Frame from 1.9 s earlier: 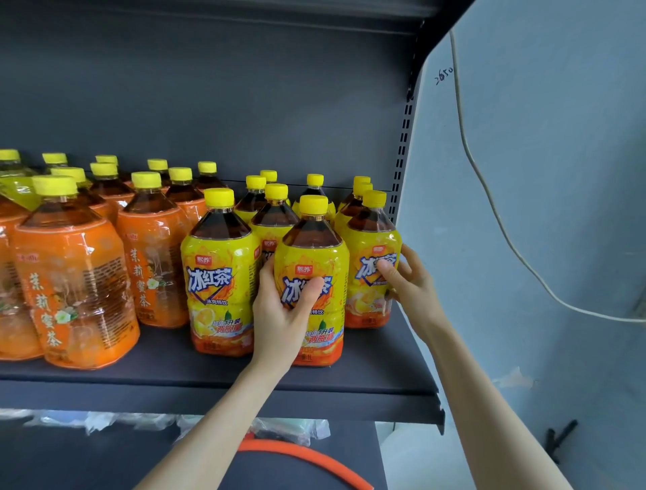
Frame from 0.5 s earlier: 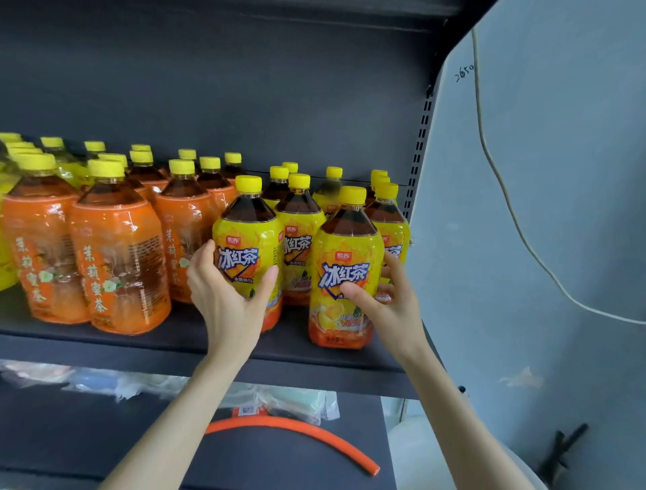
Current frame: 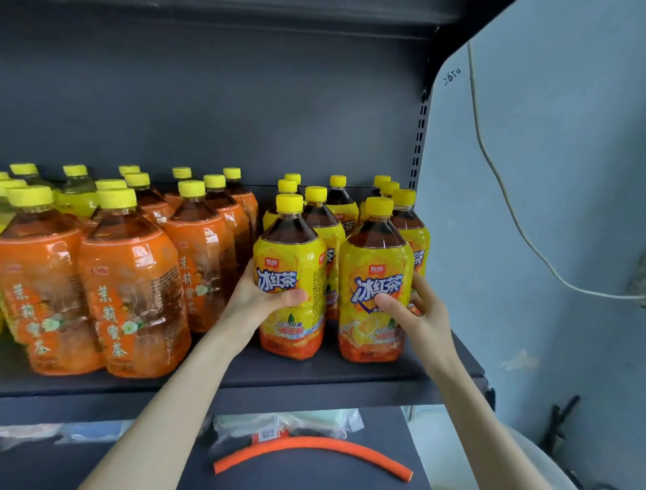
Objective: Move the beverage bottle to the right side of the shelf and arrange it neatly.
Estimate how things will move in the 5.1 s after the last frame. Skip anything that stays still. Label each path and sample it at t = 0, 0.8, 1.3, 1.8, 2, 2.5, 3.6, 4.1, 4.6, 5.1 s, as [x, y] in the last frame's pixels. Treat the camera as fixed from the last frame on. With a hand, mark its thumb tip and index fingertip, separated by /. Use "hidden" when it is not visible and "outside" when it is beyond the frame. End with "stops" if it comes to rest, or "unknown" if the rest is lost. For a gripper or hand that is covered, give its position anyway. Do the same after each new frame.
yellow-label iced tea bottle: [374, 285] [357, 280] [341, 274] [343, 269] [343, 269] [343, 269] [343, 269] [343, 269] [342, 266] [340, 260]
yellow-label iced tea bottle: [290, 282] [284, 267] [278, 264] stops
left hand: [314, 301]/[288, 254] [302, 270]/[267, 250] [289, 272]/[258, 248] [293, 283]/[258, 256] [293, 284]/[254, 254] [294, 297]/[252, 261] [332, 298]/[328, 260] [317, 308]/[299, 260] [334, 315]/[330, 241] [339, 313]/[343, 239]
right hand: [376, 299]/[385, 271] [351, 292]/[377, 268] [329, 294]/[361, 262] [331, 290]/[372, 262] [332, 293]/[372, 262] [337, 296]/[372, 263] [383, 286]/[394, 268] [356, 289]/[374, 255] [371, 296]/[390, 250] [381, 292]/[392, 240]

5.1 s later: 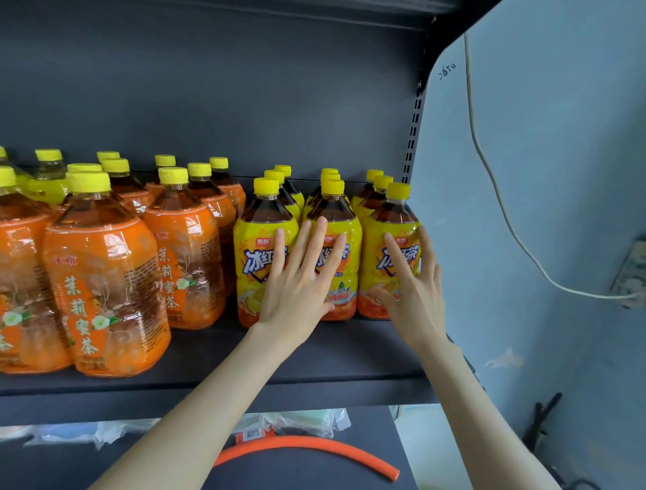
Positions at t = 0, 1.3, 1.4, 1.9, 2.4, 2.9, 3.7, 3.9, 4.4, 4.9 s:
left hand: [328, 310]/[333, 233] [278, 300]/[265, 234] [284, 284]/[240, 227] [279, 243]/[266, 232] [280, 246]/[268, 238] [295, 265]/[252, 238] [317, 281]/[231, 239] [284, 288]/[264, 263] [25, 296]/[33, 289] [6, 284]/[3, 243]
right hand: [372, 289]/[384, 234] [321, 293]/[319, 244] [319, 285]/[331, 234] [331, 275]/[417, 225] [334, 276]/[418, 222] [349, 276]/[428, 228] [364, 282]/[427, 232] [361, 287]/[377, 261] [173, 279]/[175, 280] [39, 277]/[128, 248]

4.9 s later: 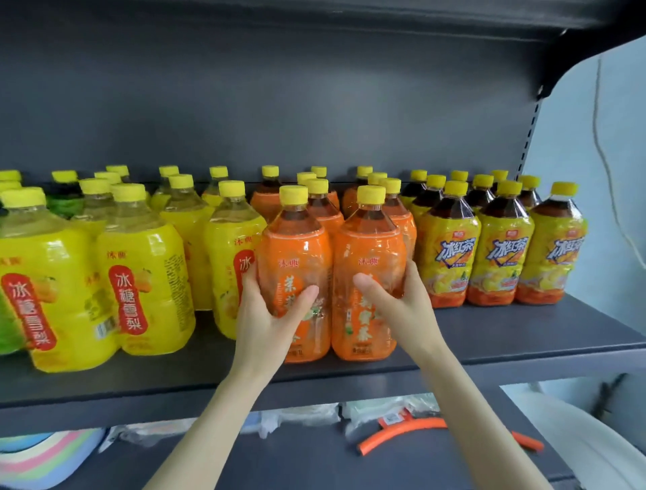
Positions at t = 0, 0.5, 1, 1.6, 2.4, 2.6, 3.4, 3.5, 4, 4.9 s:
orange jasmine tea bottle: [295, 278] [280, 277] [284, 277] [283, 279] [283, 279] [283, 279] [283, 279] [283, 279] [283, 279] [256, 252]
orange jasmine tea bottle: [367, 278] [368, 277] [355, 277] [353, 278] [354, 276] [355, 275] [354, 275] [354, 275] [354, 275] [337, 277]
yellow pear drink bottle: [236, 263] [236, 263] [236, 263] [236, 263] [213, 267] [201, 277] [191, 280] [193, 280] [185, 284] [185, 284]
left hand: [321, 284]/[271, 251] [306, 285]/[252, 254] [307, 283]/[259, 253] [266, 246]/[236, 205] [215, 203]/[191, 196] [196, 199]/[173, 196] [191, 197]/[163, 197] [195, 199]/[164, 194] [308, 269]/[269, 163] [258, 237]/[258, 164]
right hand: [352, 276]/[375, 249] [354, 277]/[376, 253] [336, 275]/[376, 247] [319, 294]/[390, 232] [323, 294]/[390, 235] [322, 292]/[391, 235] [322, 295]/[389, 235] [324, 293]/[391, 236] [326, 294]/[391, 236] [321, 297]/[378, 238]

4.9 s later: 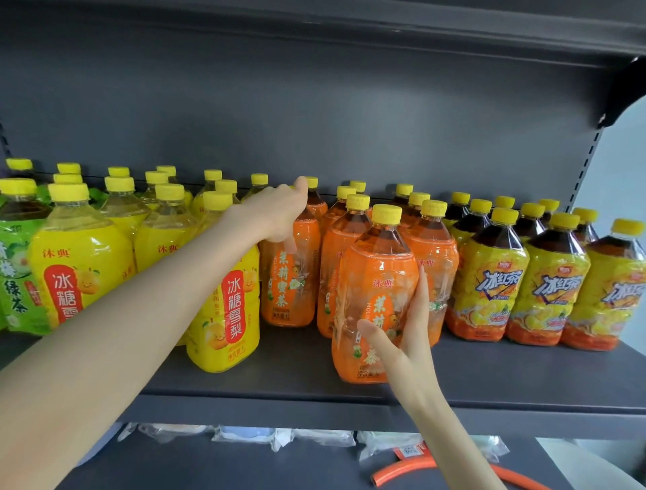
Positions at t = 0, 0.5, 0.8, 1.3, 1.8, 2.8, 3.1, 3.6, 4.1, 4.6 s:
orange jasmine tea bottle: [291, 263] [294, 212] stops
orange jasmine tea bottle: [374, 298] [364, 298] [300, 289] [287, 273] [282, 270] [292, 267] stops
orange jasmine tea bottle: [343, 258] [343, 258] [343, 258] [343, 258] [343, 258] [351, 274] stops
orange jasmine tea bottle: [338, 212] [338, 212] [338, 212] [338, 212] [338, 212] hidden hidden [336, 226] [366, 225] [368, 216]
left hand: [294, 248]/[301, 175] [319, 194]/[308, 159] [313, 265]/[319, 183] [288, 251]/[296, 187] [308, 238]/[310, 177] [371, 202]/[342, 197] [377, 188]/[346, 173] [363, 191]/[349, 185] [377, 192]/[362, 192] [370, 256]/[377, 186]
right hand: [358, 319]/[421, 263] [352, 325]/[406, 264] [285, 315]/[341, 253] [287, 302]/[320, 250] [338, 288]/[376, 250] [352, 297]/[377, 259] [347, 305]/[373, 263] [346, 300]/[375, 259] [348, 298]/[376, 258] [355, 292]/[386, 261]

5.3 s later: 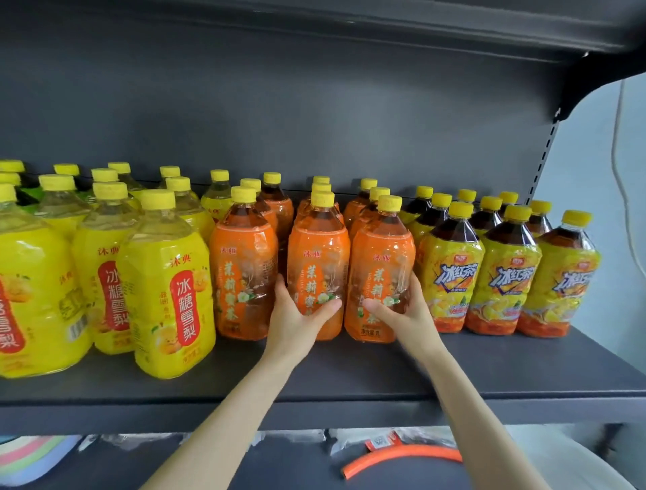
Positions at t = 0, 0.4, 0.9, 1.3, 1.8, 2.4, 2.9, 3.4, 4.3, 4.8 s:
yellow pear drink bottle: [167, 289] [167, 289] [167, 289] [167, 289] [167, 289] [167, 289] [167, 289] [167, 289] [168, 268] [167, 269]
left hand: [343, 297]/[289, 267] [347, 291]/[312, 265] [350, 292]/[317, 262] [343, 287]/[310, 257] [345, 284]/[298, 251] [337, 287]/[295, 260] [259, 302]/[251, 291] [227, 314]/[219, 283] [234, 293]/[224, 258] [251, 162]/[245, 156]
right hand: [363, 302]/[390, 264] [372, 299]/[390, 265] [375, 300]/[388, 267] [370, 297]/[383, 266] [367, 294]/[387, 261] [369, 295]/[399, 260] [338, 308]/[338, 302] [232, 284]/[273, 256] [255, 286]/[282, 259] [247, 298]/[280, 259]

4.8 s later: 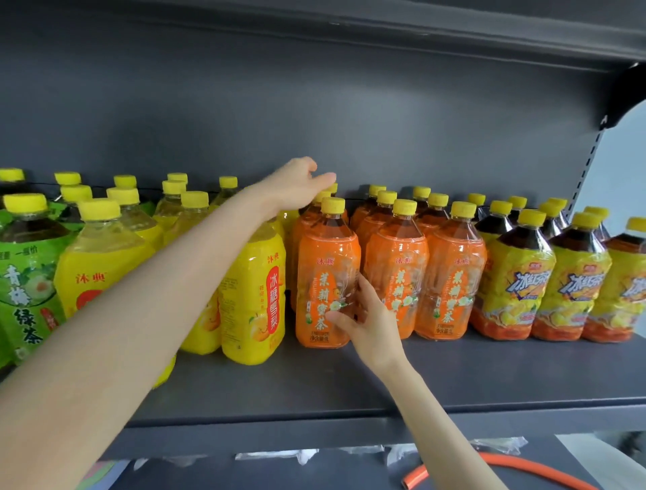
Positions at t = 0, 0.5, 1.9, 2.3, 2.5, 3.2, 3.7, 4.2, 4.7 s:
orange jasmine tea bottle: [308, 232] [312, 233] [328, 216] stops
left hand: [332, 174]/[317, 167] [329, 197]/[331, 189] [354, 271]/[305, 213] [352, 280]/[313, 263] [357, 279]/[312, 262] [349, 278]/[319, 262] [372, 305]/[298, 264] [371, 300]/[298, 266] [364, 301]/[304, 263]
right hand: [327, 310]/[353, 270] [320, 310]/[354, 263] [365, 307]/[408, 259] [379, 308]/[412, 253] [377, 310]/[410, 254] [380, 316]/[408, 255] [410, 317]/[474, 260] [406, 312]/[469, 259] [410, 312]/[466, 263]

